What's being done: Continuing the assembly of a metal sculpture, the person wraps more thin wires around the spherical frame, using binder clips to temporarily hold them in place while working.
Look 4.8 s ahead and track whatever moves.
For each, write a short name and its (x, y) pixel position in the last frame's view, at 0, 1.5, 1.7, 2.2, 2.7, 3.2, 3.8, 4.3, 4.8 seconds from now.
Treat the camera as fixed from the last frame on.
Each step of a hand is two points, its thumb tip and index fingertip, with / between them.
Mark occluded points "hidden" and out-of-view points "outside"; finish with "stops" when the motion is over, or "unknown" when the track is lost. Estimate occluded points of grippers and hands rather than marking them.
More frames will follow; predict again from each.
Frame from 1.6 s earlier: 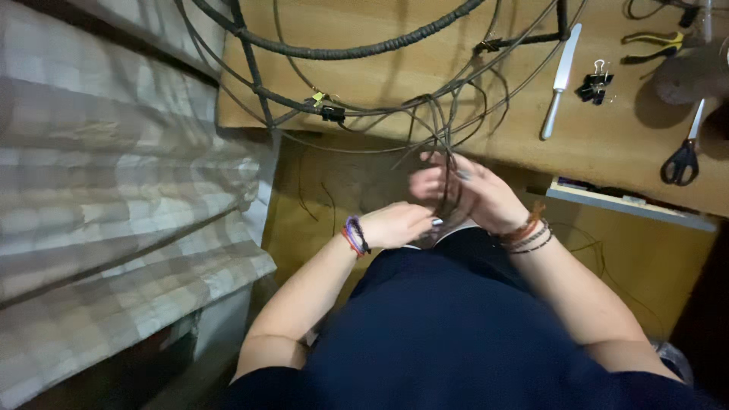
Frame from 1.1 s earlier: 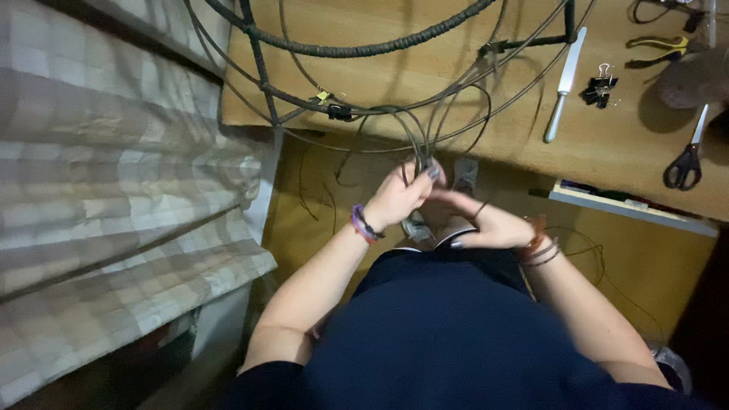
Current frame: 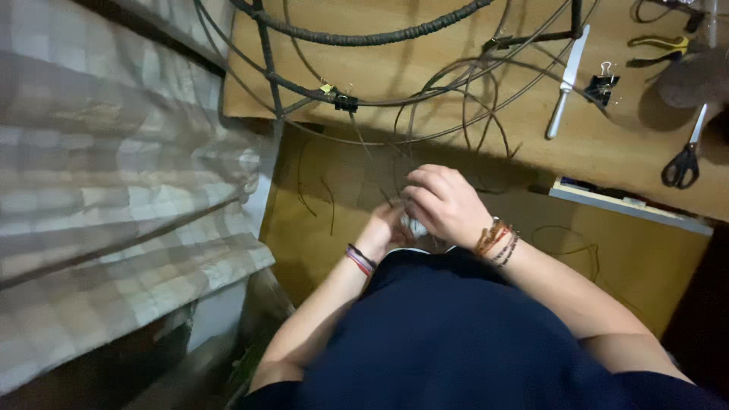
long thin brown wire: (410, 154) (414, 139) (400, 134) (479, 146) (443, 104) (469, 86) (453, 75) (431, 92) (431, 101)
left hand: (405, 200)/(408, 202) (367, 214)/(361, 220) (391, 200)/(377, 202) (479, 184)/(474, 195) (433, 132)/(445, 128) (426, 135)/(425, 106) (435, 97)/(440, 93) (395, 134)/(359, 114) (412, 209)/(402, 210)
right hand: (413, 200)/(407, 189) (495, 216)/(475, 203) (482, 224)/(483, 227) (477, 194)/(463, 183) (450, 196)/(441, 190) (474, 112)/(480, 99) (460, 91)/(480, 48) (472, 47)/(479, 37) (468, 80)/(466, 47)

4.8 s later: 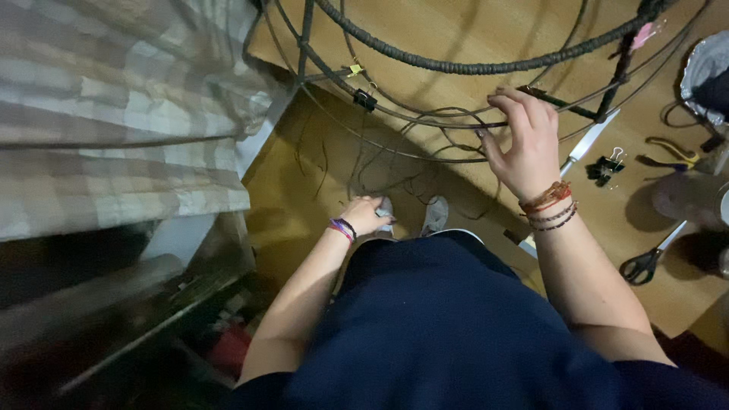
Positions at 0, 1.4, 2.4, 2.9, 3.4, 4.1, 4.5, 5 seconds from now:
long thin brown wire: (447, 128) (447, 119) (431, 125) (393, 205) (422, 195) (459, 219) (455, 225) (456, 191)
left hand: (393, 215)/(384, 212) (391, 209)/(414, 205) (374, 183)/(385, 166) (366, 161)/(374, 170) (383, 198)/(388, 185) (414, 236)/(422, 236) (404, 217)/(416, 212) (404, 217)/(419, 217)
right hand: (483, 129)/(492, 99) (520, 144)/(515, 108) (484, 151)/(479, 117) (406, 214)/(403, 207) (412, 231)/(412, 220) (436, 240)/(435, 226) (490, 230)/(494, 209) (422, 238)/(420, 208)

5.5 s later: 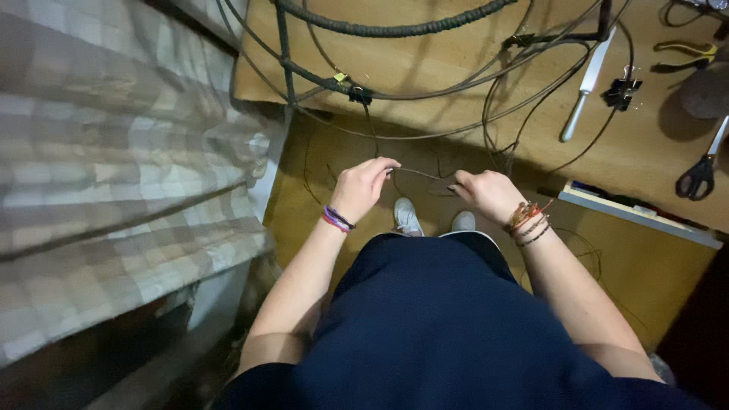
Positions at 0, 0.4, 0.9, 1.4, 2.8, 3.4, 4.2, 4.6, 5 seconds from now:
long thin brown wire: (439, 178) (462, 151) (496, 119) (484, 103) (537, 80) (424, 121) (430, 144) (413, 171) (451, 82)
black binder clip: (360, 95) (360, 95) (360, 95) (358, 95) outside stops
left hand: (382, 170)/(396, 162) (395, 178)/(403, 170) (386, 154)/(386, 149) (362, 105)/(371, 113) (358, 152)/(357, 132) (399, 128)/(398, 115) (379, 117)/(390, 110) (368, 107)/(377, 104) (367, 104)/(378, 107)
right hand: (457, 190)/(464, 188) (431, 172)/(431, 180) (480, 154)/(482, 150) (359, 91)/(367, 78) (444, 77)/(439, 67) (374, 70)/(369, 71) (429, 187)/(433, 187) (493, 209)/(500, 211) (486, 100)/(480, 80)

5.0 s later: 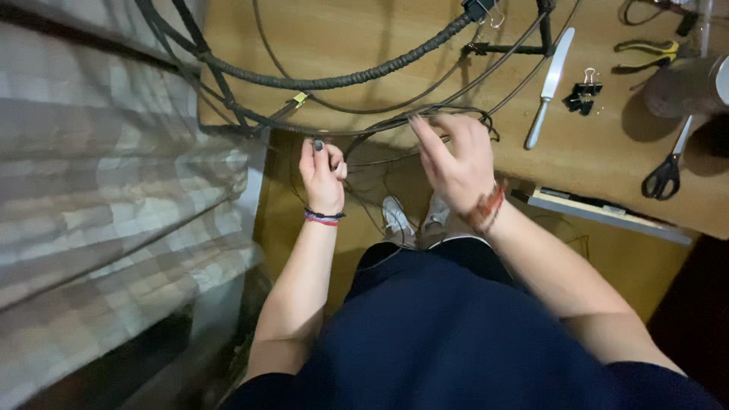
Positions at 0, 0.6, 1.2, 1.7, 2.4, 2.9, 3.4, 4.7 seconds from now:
long thin brown wire: (393, 122) (466, 164) (370, 235) (445, 120) (445, 126) (425, 112) (401, 159) (447, 147)
left hand: (318, 143)/(330, 144) (320, 140)/(334, 130) (326, 144)/(345, 150) (322, 137)/(335, 127) (328, 141)/(334, 139) (324, 102)/(322, 80) (323, 140)/(340, 144) (325, 139)/(339, 144)
right hand: (423, 145)/(413, 128) (516, 176)/(511, 145) (491, 243)/(490, 248) (341, 164)/(336, 135) (330, 129)/(341, 130) (310, 121)/(311, 129) (404, 193)/(397, 160) (401, 105)/(421, 122)

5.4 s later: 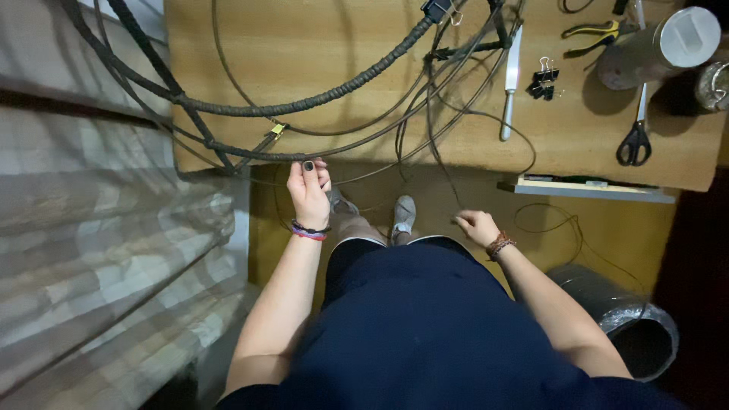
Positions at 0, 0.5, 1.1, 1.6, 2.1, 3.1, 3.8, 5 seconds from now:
long thin brown wire: (433, 137) (420, 133) (388, 123) (401, 139) (409, 111) (423, 101) (415, 129) (399, 136)
left hand: (306, 162)/(322, 165) (321, 170)/(326, 172) (305, 157)/(287, 128) (316, 165)/(325, 163) (316, 164)/(326, 159) (317, 150)/(320, 150) (319, 155)/(319, 153) (312, 157)/(331, 157)
right hand: (451, 219)/(450, 220) (374, 205)/(368, 202) (294, 164)/(293, 168) (382, 254)/(392, 243) (396, 189)/(380, 178) (317, 131)/(324, 132) (459, 170)/(453, 168) (363, 221)/(361, 225)

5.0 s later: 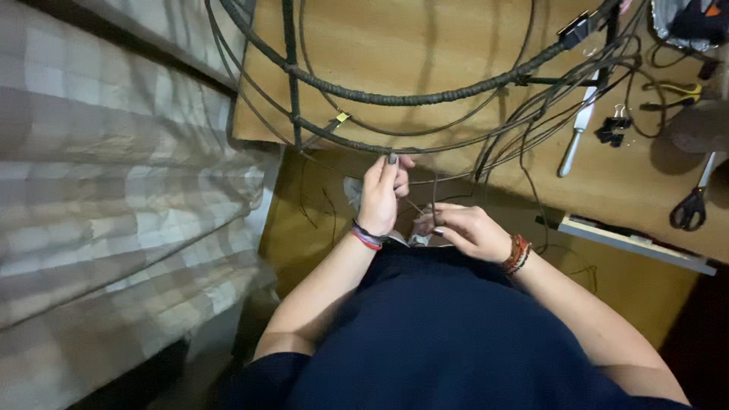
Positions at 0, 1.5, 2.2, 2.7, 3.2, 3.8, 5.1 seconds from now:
long thin brown wire: (490, 154) (460, 141) (476, 151) (483, 135) (489, 131) (476, 136) (499, 131)
left hand: (393, 155)/(411, 160) (367, 162)/(379, 156) (374, 157)/(384, 161) (371, 160)/(381, 167) (400, 109)/(396, 103) (377, 160)/(385, 162) (404, 98)/(419, 98)
right hand: (435, 229)/(429, 232) (367, 218)/(363, 220) (460, 243)/(463, 240) (481, 207)/(476, 201) (378, 137)/(391, 142) (415, 220)/(402, 224) (385, 140)/(399, 149)

